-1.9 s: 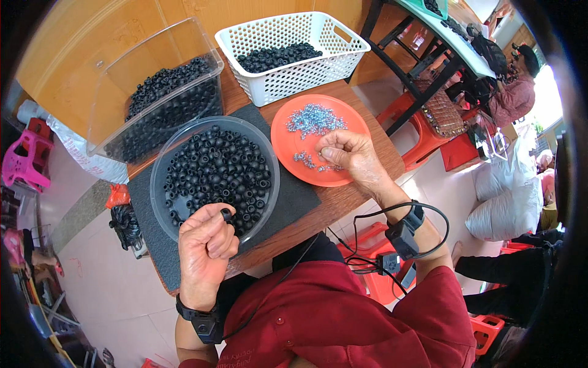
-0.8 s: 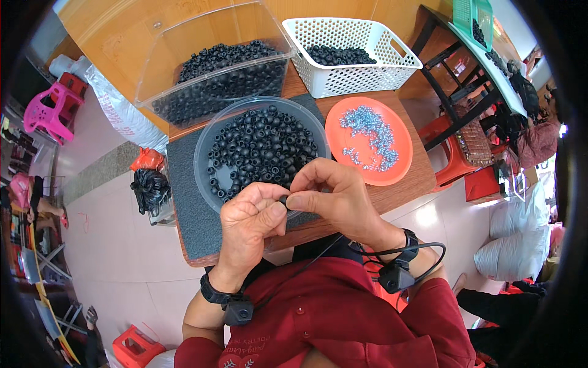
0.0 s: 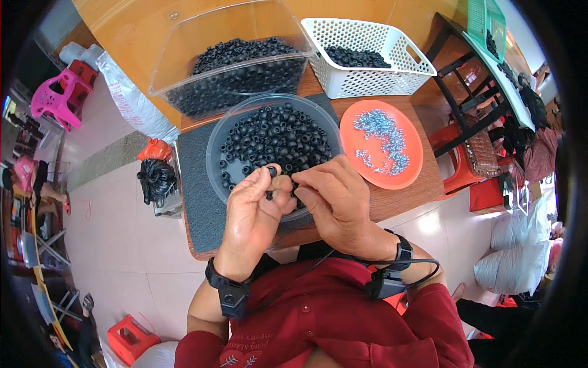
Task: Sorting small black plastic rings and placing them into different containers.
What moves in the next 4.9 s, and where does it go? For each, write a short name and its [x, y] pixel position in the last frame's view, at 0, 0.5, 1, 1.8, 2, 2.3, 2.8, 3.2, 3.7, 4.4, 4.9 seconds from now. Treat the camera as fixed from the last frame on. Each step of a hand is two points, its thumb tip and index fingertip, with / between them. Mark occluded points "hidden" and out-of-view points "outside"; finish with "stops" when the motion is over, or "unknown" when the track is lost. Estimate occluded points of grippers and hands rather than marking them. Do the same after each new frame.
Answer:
small black plastic ring: [272, 171] [268, 166] [265, 166] [268, 176] [278, 185] [284, 191] [287, 193] [293, 197] [293, 201] [297, 199] [298, 200]
left hand: [264, 167]/[281, 167] [257, 162]/[275, 162] [253, 163]/[272, 161] [257, 176]/[272, 169] [268, 185]/[279, 176] [278, 193]/[285, 181] [285, 196]/[286, 183] [287, 198]/[292, 189] [286, 198]/[295, 192] [290, 196]/[298, 193] [292, 194]/[299, 191]
right hand: [304, 195]/[298, 178] [279, 192]/[278, 181] [278, 198]/[277, 189] [289, 202]/[288, 187] [298, 189]/[301, 176] [296, 194]/[295, 180] [300, 195]/[295, 185] [303, 199]/[300, 188] [301, 200]/[298, 192] [304, 197]/[301, 190] [303, 199]/[303, 191]

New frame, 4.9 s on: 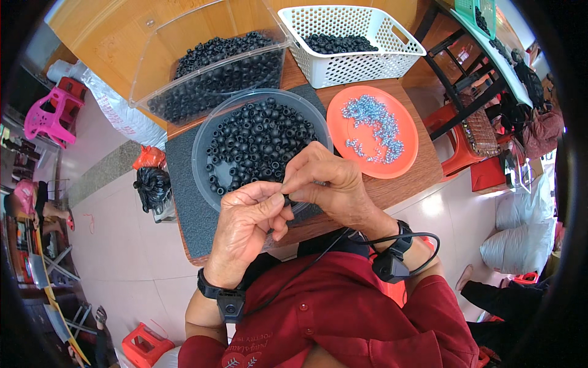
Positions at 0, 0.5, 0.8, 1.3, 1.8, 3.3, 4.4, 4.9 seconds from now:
small black plastic ring: [286, 199] [282, 194] [287, 194] [285, 194] [288, 197] [356, 30] hidden hidden
left hand: [279, 193]/[287, 190] [271, 192]/[278, 189] [273, 187]/[281, 182] [276, 193]/[293, 203] [279, 192]/[293, 204] [221, 165]/[217, 158] [254, 195]/[253, 179] [250, 194]/[252, 185]
right hand: [291, 197]/[289, 189] [288, 202]/[285, 186] [283, 201]/[282, 181] [290, 202]/[289, 179] [291, 206]/[289, 185] [360, 36]/[363, 19] [271, 206]/[267, 192] [381, 148]/[381, 142]

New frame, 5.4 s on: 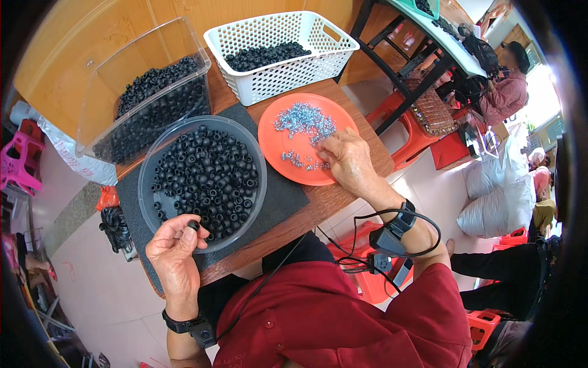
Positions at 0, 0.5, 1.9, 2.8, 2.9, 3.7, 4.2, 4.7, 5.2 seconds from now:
small black plastic ring: [193, 224] [195, 224] [207, 230] [198, 233] [199, 234] [188, 240] [169, 241] [173, 241] [162, 227]
left hand: [193, 226]/[194, 216] [193, 224]/[195, 216] [209, 236]/[206, 220] [201, 239]/[198, 223] [201, 240]/[198, 224] [187, 244]/[187, 230] [165, 245]/[169, 233] [168, 244]/[172, 232] [158, 230]/[163, 219]
right hand: [325, 154]/[322, 149] [314, 160]/[317, 158] [221, 233]/[221, 230] [205, 231]/[210, 232] [204, 234]/[209, 233] [187, 224]/[201, 232] [173, 200]/[171, 196] [176, 199]/[172, 192] [172, 213]/[167, 204]

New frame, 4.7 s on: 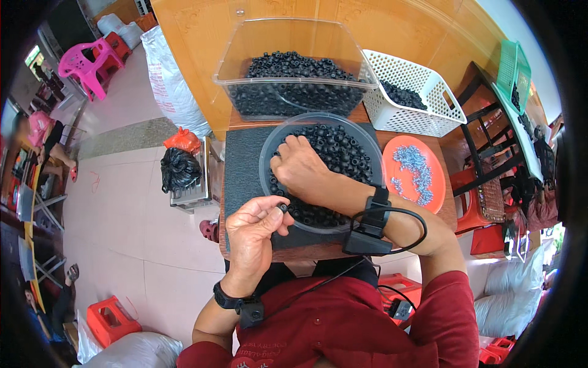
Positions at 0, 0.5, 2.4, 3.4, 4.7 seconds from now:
small black plastic ring: [282, 208] [283, 190] [318, 203] [326, 204] [337, 210]
left hand: [279, 208]/[283, 199] [281, 192]/[285, 184] [317, 208]/[314, 195] [323, 206]/[325, 198] [331, 206]/[338, 212]
right hand: [285, 174]/[284, 166] [306, 183]/[303, 173] [328, 206]/[331, 196] [335, 206]/[337, 198] [333, 222]/[343, 205]

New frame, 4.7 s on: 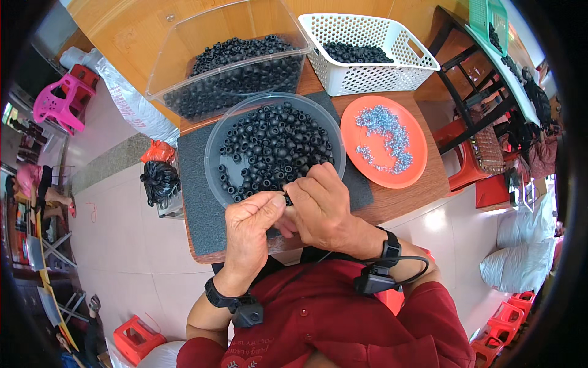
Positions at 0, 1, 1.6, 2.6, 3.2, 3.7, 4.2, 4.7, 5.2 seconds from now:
small black plastic ring: [288, 199] [376, 25] hidden hidden hidden hidden hidden hidden hidden
small black plastic ring: hidden hidden hidden hidden hidden hidden [225, 173] [264, 201] [275, 203]
left hand: [277, 197]/[291, 201] [227, 163]/[230, 153] [240, 181]/[241, 174] [239, 178]/[240, 169] [237, 176]/[238, 167] [236, 173]/[239, 167] [229, 177]/[225, 171] [257, 203]/[263, 191] [270, 204]/[274, 192]
right hand: [288, 212]/[292, 193] [367, 31]/[377, 32] [358, 85]/[362, 77] [350, 167]/[347, 157] [346, 182]/[346, 171] [348, 190]/[348, 181] [346, 197]/[348, 188] [291, 206]/[292, 191] [286, 209]/[282, 194]

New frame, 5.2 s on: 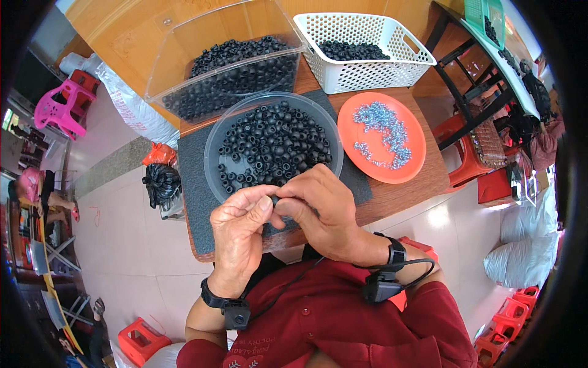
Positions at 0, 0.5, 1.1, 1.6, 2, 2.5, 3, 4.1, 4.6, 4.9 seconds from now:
small black plastic ring: [274, 200] [275, 200] [281, 209] [273, 207] [270, 205] [268, 204] [271, 204] [255, 191] [255, 194] [255, 198]
left hand: [269, 201]/[272, 189] [270, 200]/[271, 188] [276, 211]/[275, 193] [271, 207]/[278, 203] [266, 206]/[273, 203] [264, 204]/[270, 203] [266, 204]/[274, 201] [253, 195]/[255, 185] [251, 198]/[255, 187] [250, 201]/[256, 190]
right hand: [284, 205]/[280, 191] [289, 209]/[282, 193] [291, 215]/[289, 198] [347, 176]/[346, 161] [379, 160]/[380, 156] [386, 157]/[387, 153] [375, 162]/[382, 154] [268, 215]/[268, 202] [270, 211]/[265, 204] [273, 211]/[273, 202]

